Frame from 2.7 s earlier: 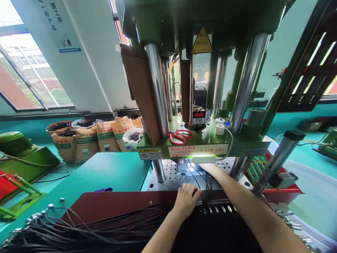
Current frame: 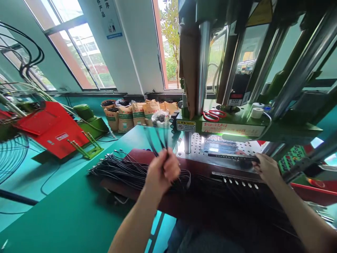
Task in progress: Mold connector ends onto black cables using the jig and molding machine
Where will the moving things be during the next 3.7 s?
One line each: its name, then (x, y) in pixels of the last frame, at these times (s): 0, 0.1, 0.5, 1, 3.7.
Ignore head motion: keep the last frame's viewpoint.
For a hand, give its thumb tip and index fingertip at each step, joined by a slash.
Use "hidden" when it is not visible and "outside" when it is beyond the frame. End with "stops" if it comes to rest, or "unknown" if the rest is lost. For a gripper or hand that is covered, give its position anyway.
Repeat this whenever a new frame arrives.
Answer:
bunch of black cables: (166, 156) (159, 150) (161, 145) (169, 148) (169, 148)
long metal jig bar: (232, 157) (232, 159) (233, 168) (229, 168) hidden
long metal jig bar: (237, 177) (237, 177) (237, 177) (232, 178) (223, 144)
bunch of black cables: (243, 195) (243, 195) (243, 195) (242, 197) (228, 160)
left hand: (167, 148)/(169, 154) (154, 133)/(156, 136) (156, 133)/(153, 134) (171, 139)/(171, 141) unknown

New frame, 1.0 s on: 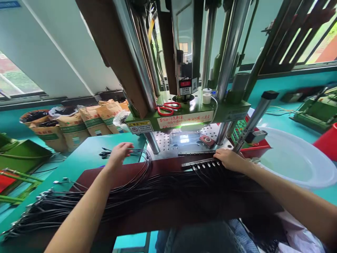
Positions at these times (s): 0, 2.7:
long metal jig bar: (201, 163) (189, 133)
bunch of black cables: (210, 177) (195, 148)
right hand: (224, 159)/(216, 160) (195, 133)/(193, 132)

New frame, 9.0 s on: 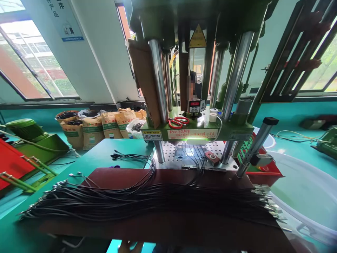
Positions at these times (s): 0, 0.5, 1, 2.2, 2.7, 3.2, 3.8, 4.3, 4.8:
bunch of black cables: hidden hidden hidden hidden (214, 188) (214, 183) (225, 214) (227, 241) (230, 246)

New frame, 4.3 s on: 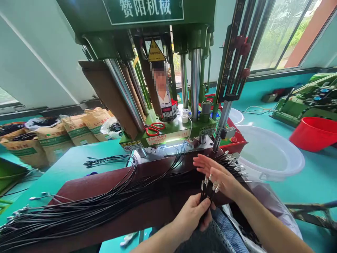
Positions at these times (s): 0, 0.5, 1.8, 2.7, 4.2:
long metal jig bar: hidden hidden (209, 163) (207, 165) (201, 168)
bunch of black cables: (204, 204) (207, 206) (206, 189) (203, 189) (198, 196)
left hand: (211, 196)/(214, 208) (216, 185)/(218, 195) (217, 181)/(213, 187) (214, 179)/(209, 185) (208, 175)/(203, 184)
right hand: (208, 169)/(197, 158) (200, 176)/(192, 170) (219, 173)/(213, 168) (217, 176)/(211, 169) (212, 182)/(208, 172)

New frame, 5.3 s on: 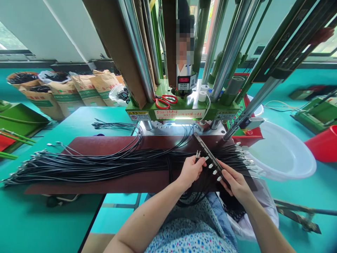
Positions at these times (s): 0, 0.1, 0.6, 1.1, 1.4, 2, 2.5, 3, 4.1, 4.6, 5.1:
long metal jig bar: (211, 157) (210, 156) (209, 156) (208, 156) (205, 156) (207, 158) (205, 158) (205, 150) (188, 144) stops
bunch of black cables: (200, 179) (200, 179) (199, 179) (198, 178) (197, 178) (199, 179) (198, 178) (205, 167) (193, 156) (194, 157) (195, 159)
left hand: (206, 157)/(204, 164) (206, 157)/(204, 164) (199, 151)/(199, 158) (202, 152)/(199, 158) (200, 151)/(197, 157) (199, 150)/(196, 163) (199, 150)/(191, 160) (186, 157)/(187, 160) (166, 136)/(167, 138) stops
right hand: (222, 170)/(215, 160) (222, 170)/(215, 160) (220, 169)/(215, 159) (220, 169)/(215, 160) (217, 171)/(212, 160) (220, 170)/(213, 162) (218, 171)/(212, 162) (222, 152)/(218, 147) (202, 135)/(200, 136) stops

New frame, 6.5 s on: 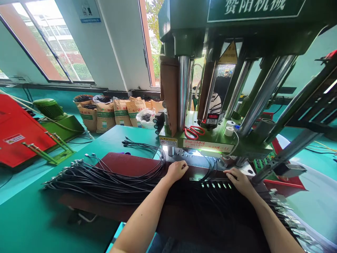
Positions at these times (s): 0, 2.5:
left hand: (187, 166)/(187, 169) (213, 154)/(215, 150)

